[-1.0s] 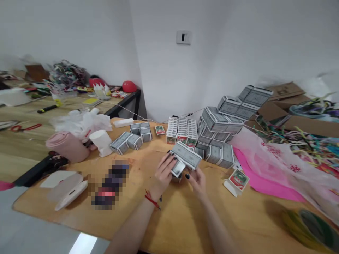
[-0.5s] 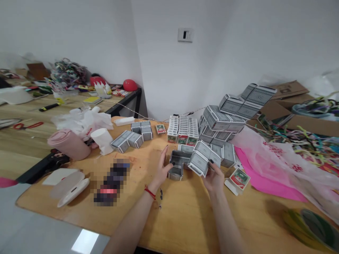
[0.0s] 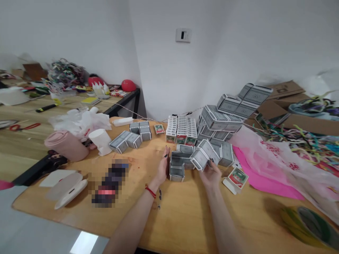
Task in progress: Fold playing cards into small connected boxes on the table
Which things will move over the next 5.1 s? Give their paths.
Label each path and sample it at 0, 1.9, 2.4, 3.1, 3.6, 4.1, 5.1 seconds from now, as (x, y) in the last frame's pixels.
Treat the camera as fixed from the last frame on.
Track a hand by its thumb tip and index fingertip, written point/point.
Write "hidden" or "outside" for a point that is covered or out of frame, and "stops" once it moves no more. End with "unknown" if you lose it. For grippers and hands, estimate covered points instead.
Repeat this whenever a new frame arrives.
L-shaped open playing-card box: (179, 165) (177, 184) (182, 170) (182, 175) (179, 168) (168, 170) (172, 172)
L-shaped playing-card lid panel: (203, 155) hidden (204, 162) (202, 165) (199, 163) (194, 172) (189, 177)
left hand: (168, 158)/(169, 148) (176, 165)/(183, 165) (170, 163)/(174, 160) (180, 183)/(181, 164) (179, 177)/(175, 158) (162, 158)/(166, 152) (171, 165)/(170, 154)

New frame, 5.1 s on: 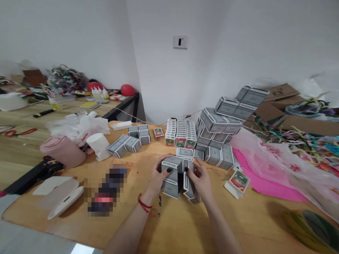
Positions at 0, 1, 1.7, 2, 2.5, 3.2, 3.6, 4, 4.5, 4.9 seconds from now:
L-shaped open playing-card box: (172, 176) (172, 152) (174, 158) (175, 159) (176, 157) (177, 161) stops
L-shaped playing-card lid panel: (190, 181) hidden (188, 156) (189, 157) (189, 157) (191, 160) stops
left hand: (171, 169)/(169, 158) (171, 140)/(169, 131) (169, 139)/(171, 141) (170, 140)/(172, 142) (169, 142)/(174, 142) (171, 141)/(175, 142) (172, 140)/(175, 142) (172, 141)/(176, 142) stops

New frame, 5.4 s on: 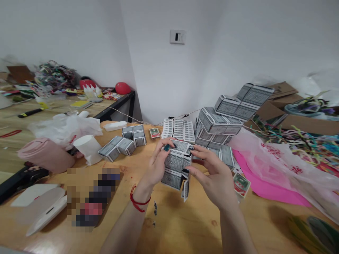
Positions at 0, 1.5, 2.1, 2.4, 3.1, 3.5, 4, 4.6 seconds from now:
L-shaped open playing-card box: (174, 168) (173, 166) (176, 141) (184, 137) (180, 143) (176, 141) (180, 141) (177, 141)
L-shaped playing-card lid panel: (187, 171) (185, 168) (195, 139) (202, 134) (205, 144) (204, 144) (200, 141) (200, 141)
left hand: (168, 149)/(173, 149) (181, 163)/(177, 144) (179, 174)/(202, 169) unknown
right hand: (188, 168)/(191, 155) (186, 163)/(193, 144) (193, 149)/(183, 150) (196, 149)/(197, 139) (184, 155)/(185, 145) (197, 152)/(190, 150) (188, 159)/(184, 151) (190, 158)/(185, 148)

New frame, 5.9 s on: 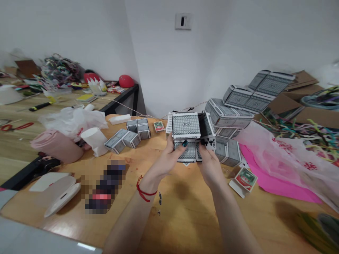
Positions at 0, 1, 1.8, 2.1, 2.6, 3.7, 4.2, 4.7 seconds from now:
L-shaped open playing-card box: (186, 135) (187, 136) (178, 135) (177, 136) (172, 135) (172, 134) (171, 133) (184, 134)
L-shaped playing-card lid panel: (207, 134) (207, 133) (191, 135) (189, 135) (184, 133) (183, 132) (182, 132) (197, 135)
left hand: (186, 144)/(178, 127) (186, 143)/(180, 127) (175, 141)/(177, 129) (175, 141)/(176, 129) (171, 138)/(173, 128) (171, 137)/(174, 130) (170, 137)/(172, 129) (185, 155)/(178, 128)
right hand: (199, 146)/(194, 139) (201, 143)/(195, 136) (193, 152)/(196, 129) (191, 152)/(188, 136) (189, 155)/(185, 136) (189, 153)/(184, 137) (191, 154)/(183, 138) (191, 153)/(196, 129)

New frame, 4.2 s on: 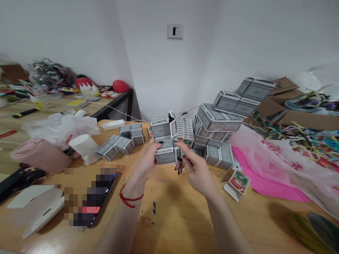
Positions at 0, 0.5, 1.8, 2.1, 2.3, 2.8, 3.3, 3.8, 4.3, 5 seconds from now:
L-shaped open playing-card box: (163, 140) (176, 140) (166, 160) (166, 161) (165, 161) (166, 162) (167, 163) (167, 162) (166, 162) (175, 161)
L-shaped playing-card lid panel: (174, 138) (188, 140) (179, 162) (179, 162) (177, 163) (177, 164) (178, 165) (179, 165) (178, 165) (185, 164)
left hand: (162, 144)/(165, 135) (177, 162)/(171, 134) (168, 150)/(167, 138) (167, 149)/(166, 138) (165, 147)/(165, 139) (166, 149)/(167, 139) (167, 151)/(169, 140) (167, 151)/(168, 140) (166, 152)/(167, 140) (172, 143)/(174, 140)
right hand: (183, 160)/(175, 144) (183, 159)/(188, 134) (182, 161)/(182, 154) (182, 160)/(181, 154) (181, 159)/(180, 155) (180, 158)/(188, 143) (180, 157)/(185, 143) (180, 157)/(184, 142) (180, 159)/(181, 145) (184, 151)/(183, 139)

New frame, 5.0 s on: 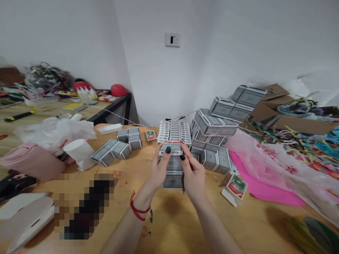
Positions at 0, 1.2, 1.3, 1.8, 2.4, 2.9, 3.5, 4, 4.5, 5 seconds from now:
L-shaped open playing-card box: (173, 167) (178, 142) (178, 142) (158, 165) (165, 174) (161, 171) stops
L-shaped playing-card lid panel: (183, 169) (189, 140) (189, 140) (169, 160) (182, 163) (183, 160) (183, 160) (182, 160) stops
left hand: (170, 148)/(172, 144) (176, 178)/(181, 168) (171, 168)/(170, 157) (160, 157)/(153, 141) (169, 169)/(163, 147) (162, 165)/(153, 145) (159, 162)/(151, 143) (157, 162)/(150, 142) (161, 166)/(154, 144) (160, 169)/(151, 146)
right hand: (182, 156)/(180, 144) (190, 150)/(178, 150) (190, 150)/(180, 150) (176, 163)/(175, 148) (179, 170)/(182, 147) (183, 165)/(191, 143) (183, 163)/(190, 144) (182, 164)/(189, 144) (177, 167)/(183, 146) (177, 168)/(186, 146)

